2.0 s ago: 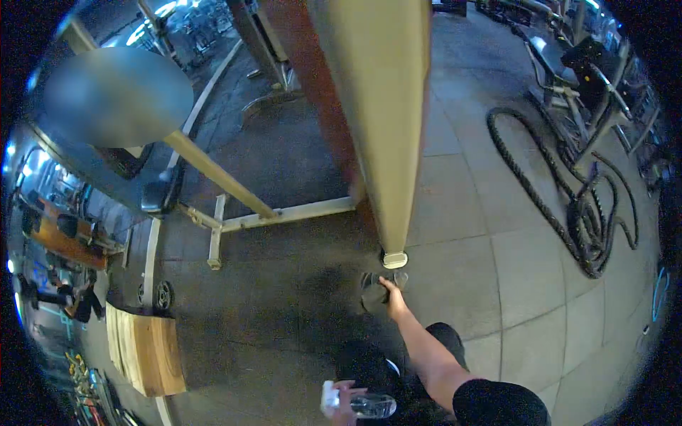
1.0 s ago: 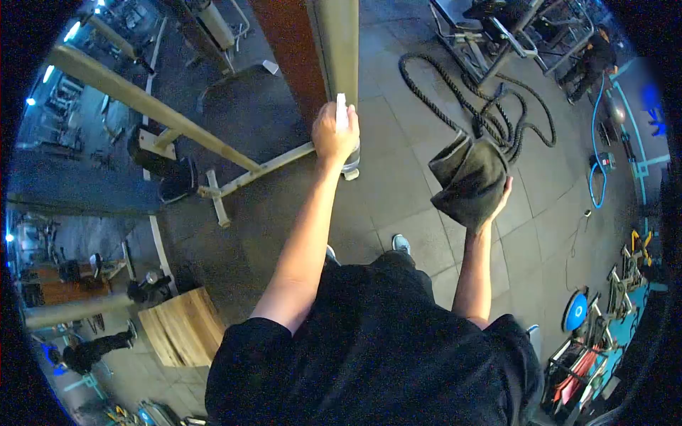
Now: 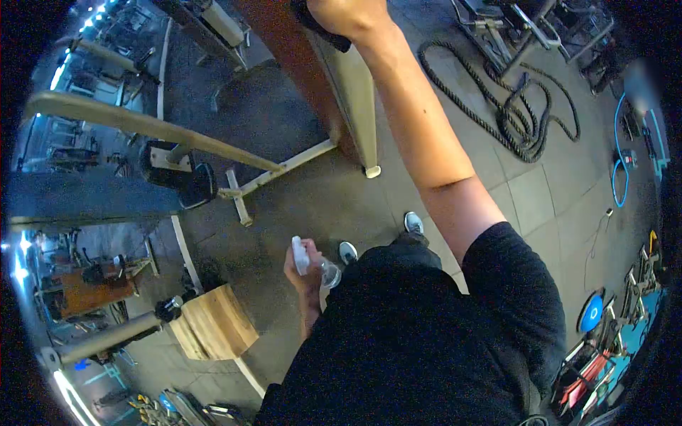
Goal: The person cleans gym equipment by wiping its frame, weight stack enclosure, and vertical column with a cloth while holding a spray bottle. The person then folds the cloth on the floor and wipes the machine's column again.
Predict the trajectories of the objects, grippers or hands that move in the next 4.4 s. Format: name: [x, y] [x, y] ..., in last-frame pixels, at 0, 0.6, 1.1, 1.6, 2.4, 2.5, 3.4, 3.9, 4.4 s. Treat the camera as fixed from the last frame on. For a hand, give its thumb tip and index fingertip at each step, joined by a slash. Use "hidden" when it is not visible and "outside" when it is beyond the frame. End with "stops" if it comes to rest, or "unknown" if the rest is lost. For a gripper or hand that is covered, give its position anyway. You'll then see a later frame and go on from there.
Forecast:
clear spray bottle with white nozzle: [318, 267] [294, 254] [298, 253] [296, 248] [304, 240] [307, 238] [306, 221] [308, 245] [277, 265]
dark gray cleaning cloth: [320, 21] [370, 117] outside [327, 21] hidden hidden outside hidden [367, 89]
left hand: [310, 242]/[309, 242] [285, 233]/[284, 237] [292, 232]/[291, 233] [288, 224]/[289, 225] [298, 214]/[298, 216] [300, 212]/[296, 211] [299, 201]/[298, 204] [299, 218]/[299, 221] [266, 244]/[267, 246]
right hand: outside [334, 128]/[370, 105] [285, 4]/outside [300, 21]/outside unknown

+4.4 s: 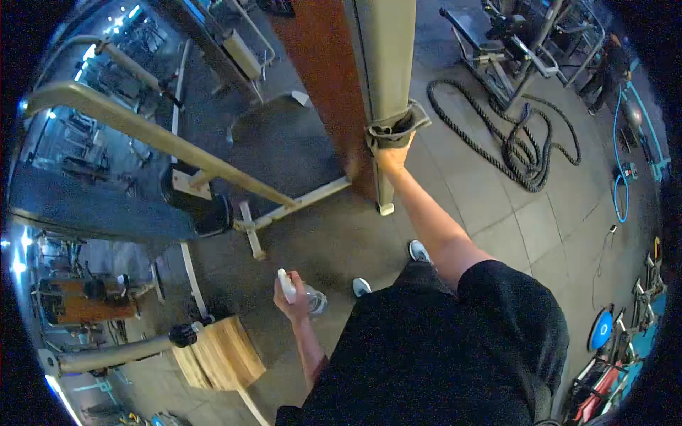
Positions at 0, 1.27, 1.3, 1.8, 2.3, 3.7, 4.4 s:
clear spray bottle with white nozzle: [304, 295] [326, 277] [327, 276] [324, 278] [320, 279] [435, 125] [453, 54]
dark gray cleaning cloth: [395, 127] [388, 62] [396, 84] [382, 66] [358, 38] [474, 93] [427, 48]
left hand: [293, 274]/[293, 276] [318, 250]/[317, 253] [320, 251]/[319, 254] unknown
right hand: [367, 130]/[404, 113] [358, 73]/[373, 65] [358, 95]/[374, 82] unknown

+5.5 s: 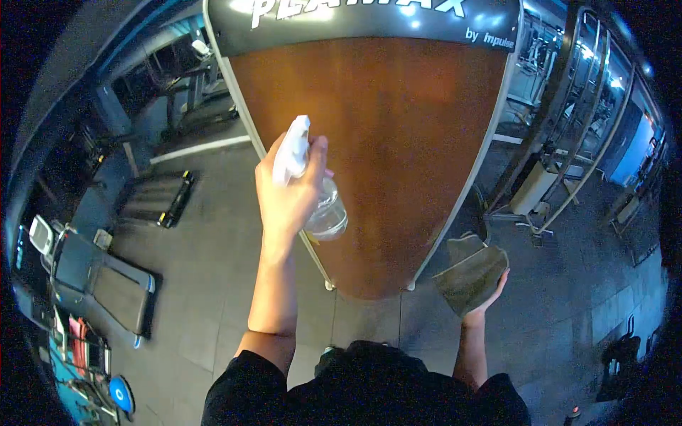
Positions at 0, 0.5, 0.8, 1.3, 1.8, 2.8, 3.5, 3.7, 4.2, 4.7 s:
clear spray bottle with white nozzle: [315, 192] [389, 188] [360, 228] [254, 354] [257, 325] [265, 311] [268, 99] [310, 41] [249, 228] [266, 303]
dark gray cleaning cloth: [471, 274] [460, 283] [499, 215] [364, 82] [285, 79] [236, 44] [501, 69] [497, 73] outside outside
left hand: [324, 140]/[309, 128] [417, 132]/[400, 119] [379, 193]/[369, 177] [250, 326]/[247, 328] [254, 299]/[251, 302] [263, 289]/[259, 295] [285, 30]/[278, 27] outside [250, 185]/[248, 184] [264, 276]/[259, 276]
right hand: [505, 274]/[489, 257] [497, 281]/[482, 263] [532, 222]/[517, 199] [317, 92]/[378, 57] [274, 116]/[258, 77] [221, 80]/[211, 44] [469, 67]/[484, 57] [472, 74]/[487, 65] outside outside

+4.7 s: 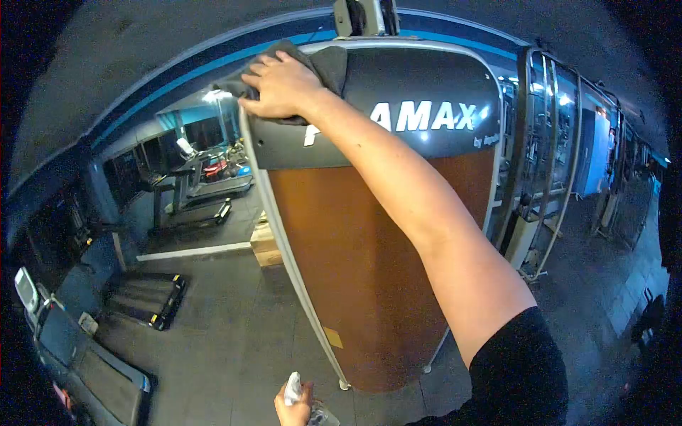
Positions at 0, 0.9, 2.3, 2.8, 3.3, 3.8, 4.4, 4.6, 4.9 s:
clear spray bottle with white nozzle: [313, 410] [335, 416] [326, 419] outside [366, 415] outside outside [317, 413] [345, 408]
dark gray cleaning cloth: [288, 77] [431, 78] [332, 111] [356, 97] [505, 159] [351, 201] [323, 204] [427, 198] [494, 196]
left hand: [307, 386]/[300, 387] [330, 396]/[324, 398] [322, 395]/[314, 395] [313, 401]/[308, 400] [360, 393]/[355, 395] [312, 410]/[308, 411] [290, 405]/[287, 407] [319, 391]/[315, 392] [346, 386]/[342, 387]
right hand: [245, 103]/[252, 69] [411, 79]/[418, 64] [278, 135]/[286, 91] [318, 129]/[330, 80] [499, 151]/[493, 148] [309, 215]/[328, 176] [321, 242]/[310, 195] [404, 216]/[439, 174] [485, 193]/[489, 186]

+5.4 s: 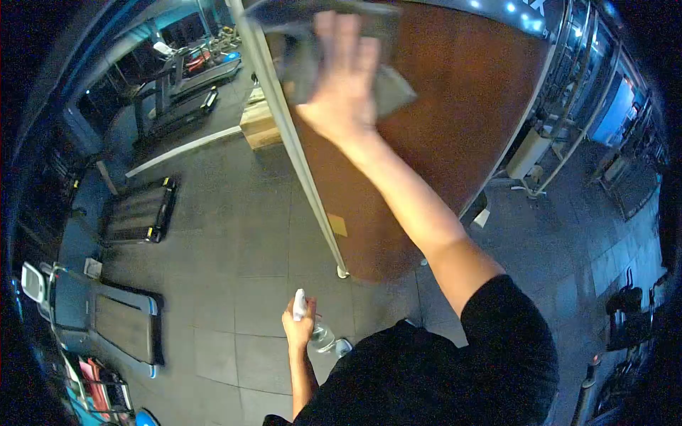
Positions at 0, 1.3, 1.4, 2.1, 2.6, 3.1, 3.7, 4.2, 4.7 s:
clear spray bottle with white nozzle: [314, 328] [316, 332] [317, 331] [329, 323] [376, 296] [360, 307] [357, 315] [418, 297] [407, 250]
dark gray cleaning cloth: [325, 55] [477, 110] [427, 101] [374, 124] [509, 145] [385, 138] [420, 165] [489, 170] [499, 254]
left hand: [314, 301]/[311, 301] [316, 306]/[311, 307] [317, 306]/[313, 307] [323, 297]/[318, 301] [377, 272]/[371, 274] [360, 287]/[355, 289] [355, 290]/[350, 293] [416, 278]/[410, 279] [412, 225]/[402, 225]
right hand: [298, 81]/[313, 32] [437, 111]/[439, 101] [370, 121]/[405, 89] [381, 140]/[373, 115] [501, 143]/[495, 140] [381, 150]/[381, 128] [426, 175]/[421, 155] [476, 174]/[482, 167] [517, 250]/[507, 237]

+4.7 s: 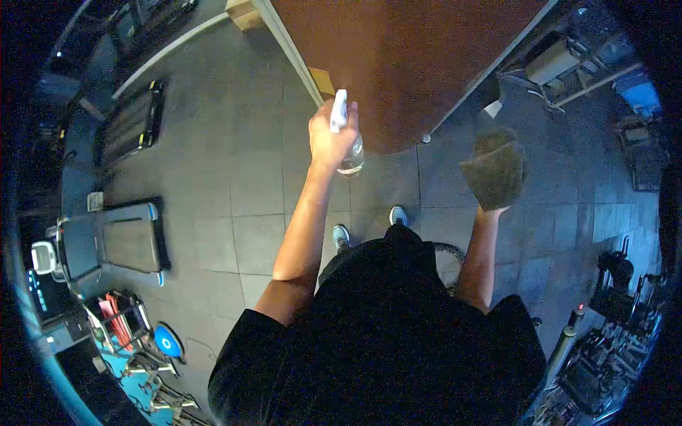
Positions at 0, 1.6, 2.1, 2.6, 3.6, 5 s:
clear spray bottle with white nozzle: [347, 141] [342, 183] [341, 187] [343, 189] [340, 189] [337, 181]
dark gray cleaning cloth: [494, 169] [346, 59] [350, 92] [320, 59] [324, 90] hidden
left hand: [356, 106]/[344, 106] [343, 168]/[339, 171] [341, 176]/[339, 179] [344, 178]/[342, 181] [341, 179]/[339, 183] [337, 171]/[335, 174]
right hand: [520, 174]/[511, 151] [354, 75]/[332, 58] [360, 98]/[334, 90] [322, 67]/[298, 55] [321, 84]/[307, 74] [344, 94]/[330, 87]

